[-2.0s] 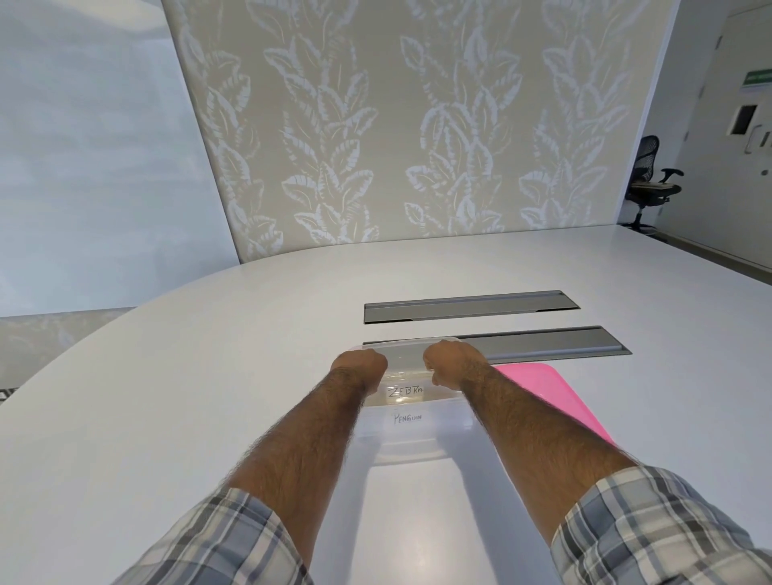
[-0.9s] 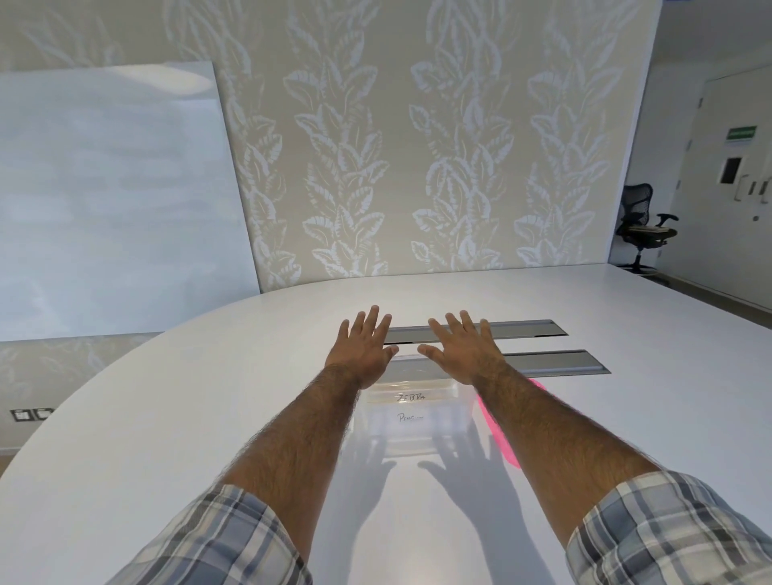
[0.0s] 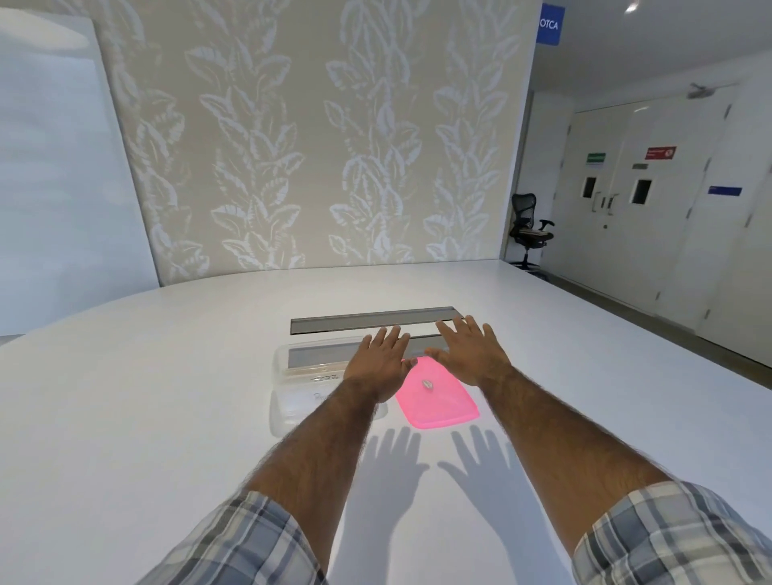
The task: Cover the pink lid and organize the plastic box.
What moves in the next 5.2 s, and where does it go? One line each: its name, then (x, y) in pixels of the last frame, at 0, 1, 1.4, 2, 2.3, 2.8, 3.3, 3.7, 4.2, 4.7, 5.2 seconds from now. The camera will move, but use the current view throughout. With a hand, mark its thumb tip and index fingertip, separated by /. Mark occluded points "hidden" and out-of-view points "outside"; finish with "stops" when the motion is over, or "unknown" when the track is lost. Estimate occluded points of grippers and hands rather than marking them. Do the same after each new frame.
pink plastic lid: (433, 392) (447, 381) (451, 380) (458, 354) (447, 333) (378, 336) (294, 324) (288, 329) (315, 345) (327, 347) (328, 352)
left hand: (413, 356)/(405, 331) (435, 398)/(407, 386) (435, 382)/(407, 378) (421, 357)/(424, 345) (407, 333)/(407, 324) (332, 324)/(338, 320) (261, 336)/(258, 347) (258, 336)/(253, 343) (273, 352)/(265, 356) (283, 355)/(274, 359) (279, 355)/(276, 364)
right hand: (429, 346)/(442, 320) (451, 380)/(463, 376) (450, 377)/(459, 376) (459, 361)/(461, 364) (451, 342)/(449, 346) (401, 321)/(401, 317) (358, 316)/(362, 314) (357, 312)/(373, 331) (366, 343)/(376, 347) (365, 345)/(385, 348) (363, 337)/(379, 349)

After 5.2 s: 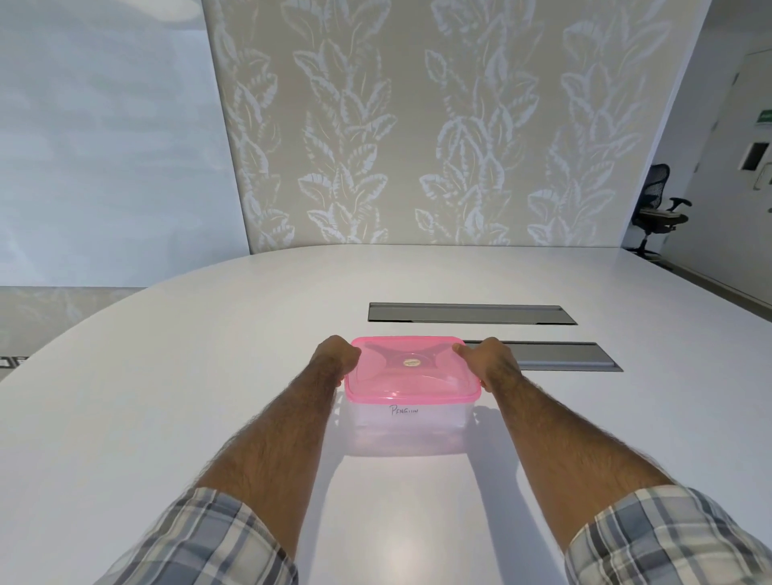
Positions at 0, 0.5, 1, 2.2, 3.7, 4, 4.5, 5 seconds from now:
left hand: (353, 355)/(349, 364) (353, 348)/(346, 355) (357, 337)/(354, 343) (362, 327)/(355, 340) (405, 347)/(368, 326) (402, 349)/(367, 328) (398, 350)/(369, 333) (398, 360)/(370, 338)
right hand: (452, 345)/(470, 361) (456, 346)/(473, 357) (453, 333)/(457, 340) (451, 322)/(457, 333) (444, 327)/(451, 338) (449, 322)/(456, 337) (471, 348)/(481, 375) (460, 354)/(474, 366)

